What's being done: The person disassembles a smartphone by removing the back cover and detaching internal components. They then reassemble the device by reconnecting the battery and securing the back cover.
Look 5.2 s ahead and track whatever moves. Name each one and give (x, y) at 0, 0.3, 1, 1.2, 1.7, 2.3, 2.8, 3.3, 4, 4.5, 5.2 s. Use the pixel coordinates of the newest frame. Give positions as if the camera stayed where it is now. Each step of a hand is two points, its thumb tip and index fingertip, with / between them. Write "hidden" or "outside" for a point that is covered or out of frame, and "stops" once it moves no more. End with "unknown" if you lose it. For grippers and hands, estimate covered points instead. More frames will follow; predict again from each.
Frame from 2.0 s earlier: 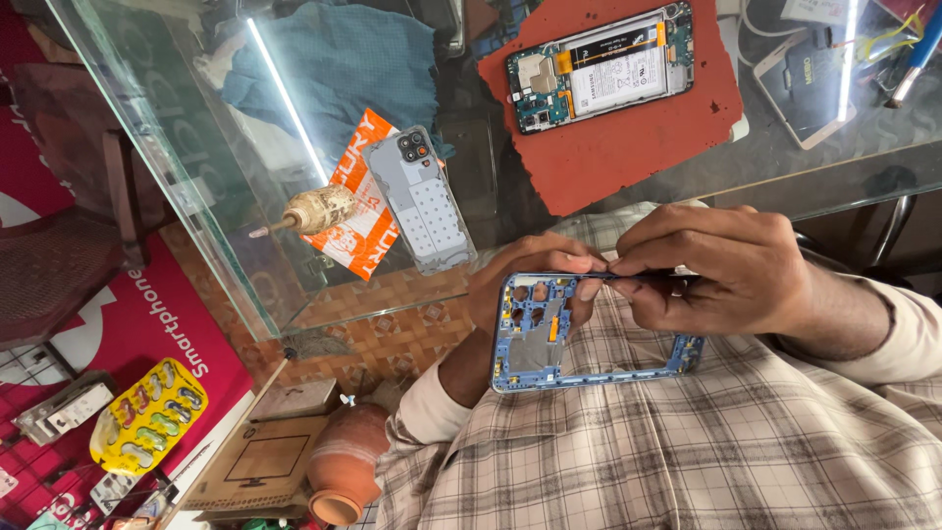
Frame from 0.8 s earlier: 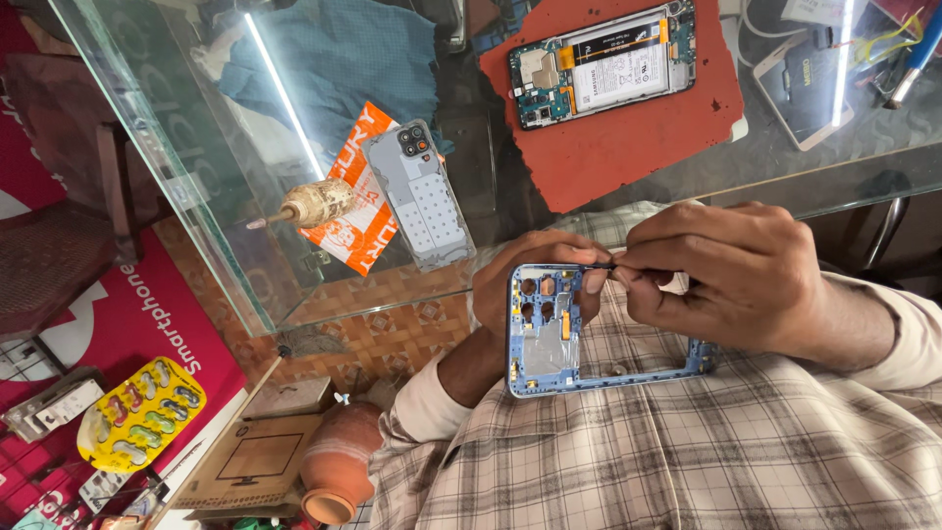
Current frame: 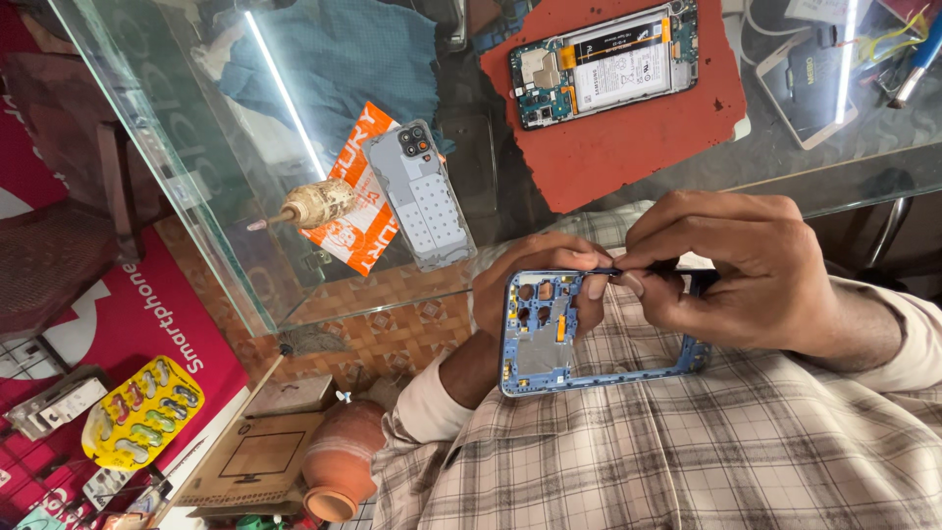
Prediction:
blue phone mid-frame: (603, 331) (609, 331) (608, 326) (610, 327) (603, 329) (602, 322) (599, 308) (595, 301) (612, 289) (614, 288) (619, 285)
left hand: (602, 268)/(589, 246) (607, 279)/(589, 244) (600, 260)/(588, 244) (601, 258)/(588, 242) (607, 276)/(596, 260) (608, 276)/(593, 266) (518, 260)/(547, 227) (537, 285)/(535, 263) (553, 273)/(549, 263) stops
right hand: (640, 275)/(637, 260) (634, 269)/(636, 258) (624, 262)/(637, 255) (628, 264)/(635, 256) (631, 281)/(637, 262) (626, 282)/(637, 264) (640, 281)/(641, 280) (639, 265)/(640, 268) (628, 244)/(638, 238) (624, 251)/(645, 234) (627, 244)/(647, 234)

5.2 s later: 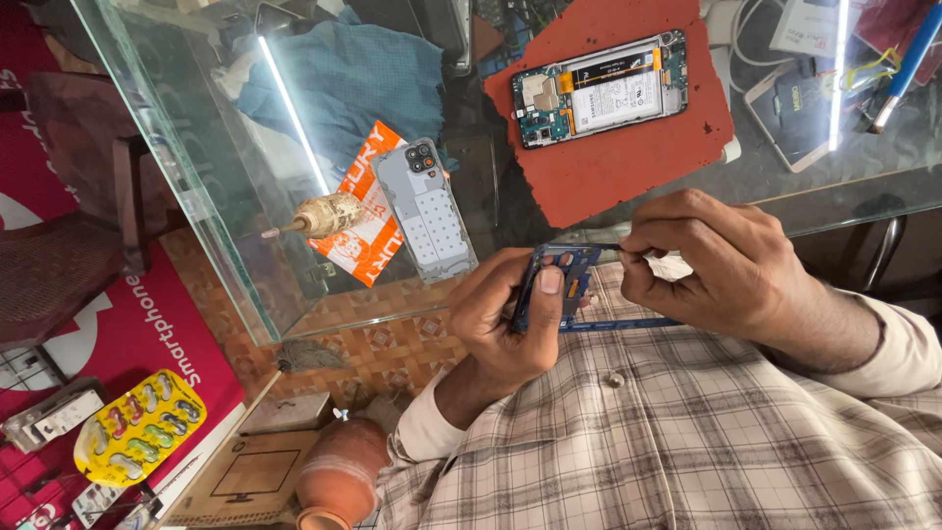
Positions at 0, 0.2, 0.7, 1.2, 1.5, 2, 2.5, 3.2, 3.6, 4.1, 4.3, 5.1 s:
blue phone mid-frame: (615, 286) (615, 286) (617, 285) (608, 261) (622, 199) (610, 183) (596, 169) (621, 185) (618, 185) (611, 192) (609, 191) (670, 181)
left hand: (552, 270)/(552, 264) (555, 266)/(555, 262) (556, 267)/(556, 264) (572, 278)/(565, 248) (555, 295)/(481, 156) (534, 214)/(536, 193) (519, 197)/(518, 171) (525, 222)/(534, 221) (524, 222)/(533, 221) (526, 232)/(538, 221) (527, 224)/(538, 214) (513, 180)/(499, 135)
right hand: (622, 249)/(641, 237) (629, 246)/(640, 242) (626, 247)/(639, 238) (638, 265)/(657, 205) (646, 241)/(661, 225) (622, 246)/(631, 227) (700, 161)/(699, 120) (740, 162)/(731, 151) (730, 153)/(723, 148) (719, 181)/(705, 162) (719, 185)/(697, 167) (755, 148)/(757, 127)

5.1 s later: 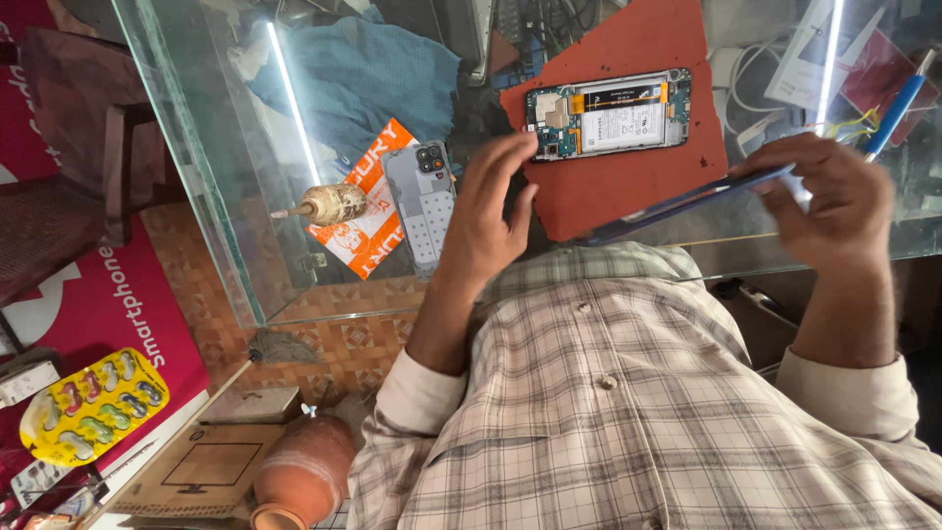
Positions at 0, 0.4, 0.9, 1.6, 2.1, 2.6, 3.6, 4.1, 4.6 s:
blue phone mid-frame: (684, 203) (782, 58) (752, 70) (758, 64) stops
opened phone body with exposed battery: (608, 115) (610, 116) (619, 119) (609, 128) (578, 215) (598, 255) (606, 270) (615, 267) (617, 263)
left hand: (534, 185)/(531, 139) (549, 170)/(559, 115) (554, 168)/(565, 122) (571, 202)/(528, 76) (582, 236)/(553, 172) (592, 270)/(569, 191) (620, 301)/(591, 224) (631, 298)/(608, 219) (631, 288)/(608, 209)
right hand: (763, 183)/(767, 164) (831, 101)/(828, 97) (761, 136)/(792, 98) (632, 141)/(617, 120) (613, 234)/(618, 202) (623, 304)/(626, 253) (640, 288)/(647, 287) (666, 297)/(665, 286) (661, 280)/(666, 274)

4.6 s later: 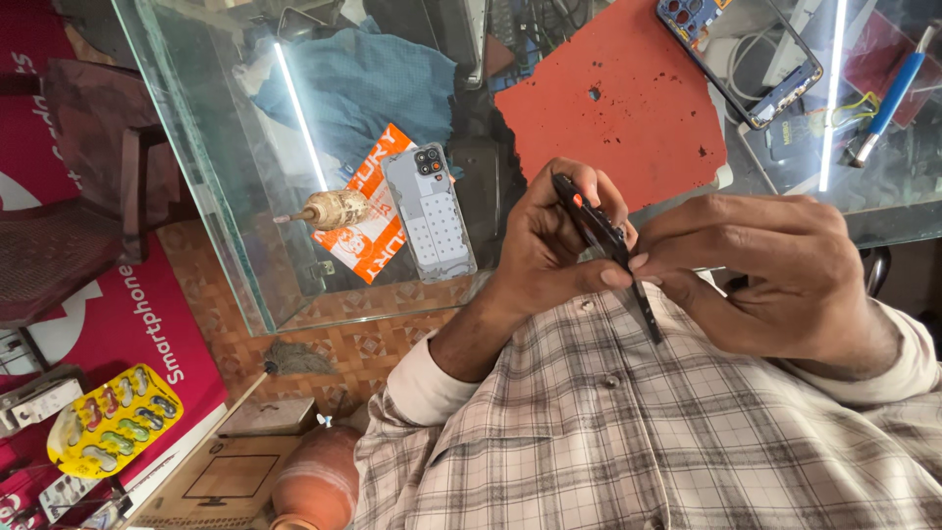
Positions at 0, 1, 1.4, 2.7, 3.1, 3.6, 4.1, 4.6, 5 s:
opened phone body with exposed battery: (611, 255) (623, 265) (620, 256) (629, 257) (629, 249) (635, 264) (621, 255) (578, 239) (603, 237)
left hand: (621, 278)/(595, 200) (624, 277)/(601, 210) (626, 270)/(595, 207) (630, 270)/(603, 202) (636, 269)/(602, 208) (639, 283)/(616, 208) (620, 270)/(591, 201) (545, 259)/(522, 199) (557, 310)/(543, 164)
right hand: (650, 268)/(653, 262) (662, 257)/(668, 249) (660, 254)/(660, 261) (655, 251)/(665, 238) (671, 262)/(674, 251) (678, 270)/(683, 255) (697, 270)/(682, 246) (631, 270)/(608, 222) (671, 240)/(636, 229)

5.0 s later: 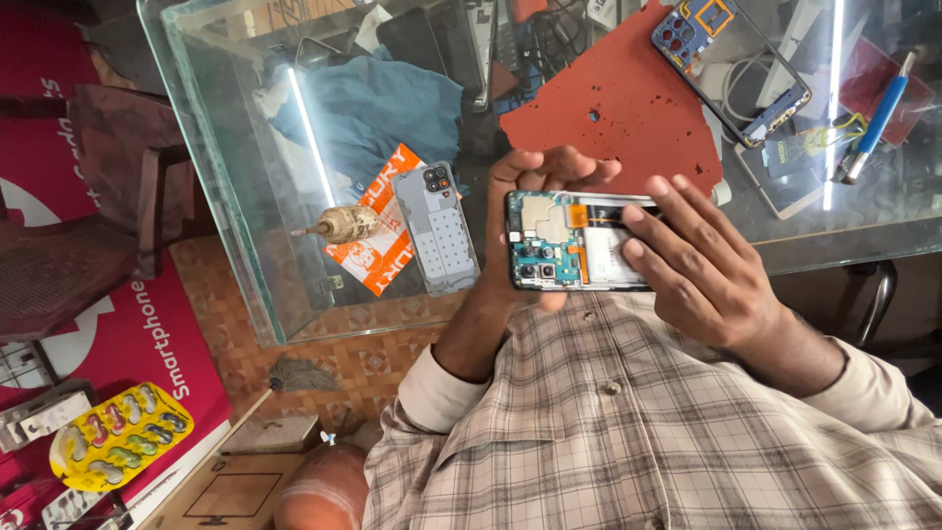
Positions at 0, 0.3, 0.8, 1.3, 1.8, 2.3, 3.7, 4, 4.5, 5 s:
blue phone mid-frame: (732, 69) (732, 69) (732, 69) (732, 69) (732, 69) (729, 59) (625, 161) stops
opened phone body with exposed battery: (601, 241) (622, 235) (631, 227) (615, 174) (619, 166) stops
left hand: (556, 310)/(543, 171) (586, 320)/(549, 161) (590, 310)/(560, 149) (590, 229)/(575, 166) (590, 213)/(582, 169) (590, 210)/(587, 169) (579, 213)/(572, 166) (577, 212)/(572, 168) (581, 213)/(576, 170) (577, 217)/(568, 148)
right hand: (666, 246)/(632, 234) (669, 250)/(654, 238) (660, 244)/(664, 232) (643, 203)/(623, 181) (667, 182)/(628, 170) (710, 126)/(776, 35) (681, 205)/(695, 103) (691, 203)/(691, 108) (644, 201)/(639, 170) (608, 217)/(602, 128)

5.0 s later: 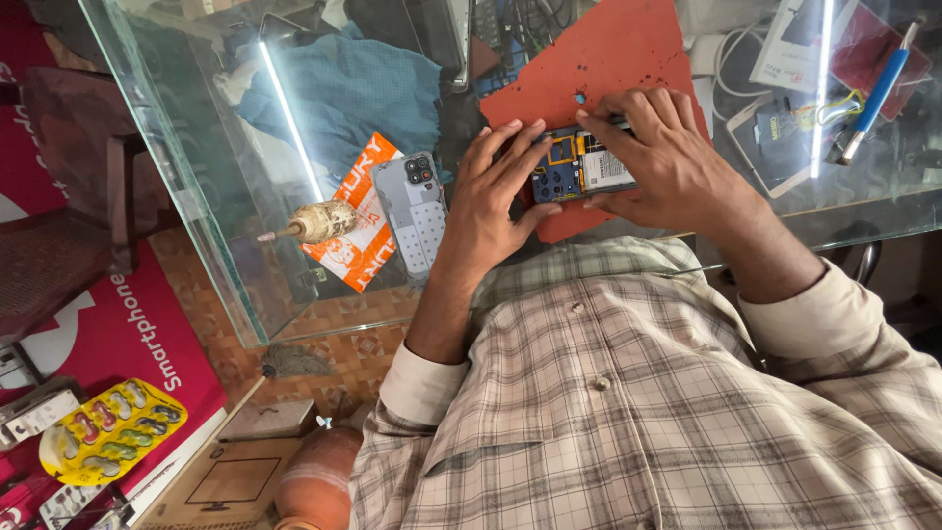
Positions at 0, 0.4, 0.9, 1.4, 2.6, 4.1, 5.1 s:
blue phone mid-frame: (611, 156) (612, 156) (617, 134) (698, 63) (607, 160) stops
left hand: (560, 211)/(548, 141) (559, 212)/(547, 145) (568, 214)/(497, 114) (583, 203)/(568, 168) (559, 214)/(537, 147) (557, 210)/(537, 144) (553, 213)/(539, 158)
right hand: (592, 211)/(582, 118) (599, 205)/(586, 120) (610, 189)/(605, 98) (662, 119)/(709, 38) (594, 209)/(582, 126) (597, 204)/(584, 123) (604, 206)/(591, 124)

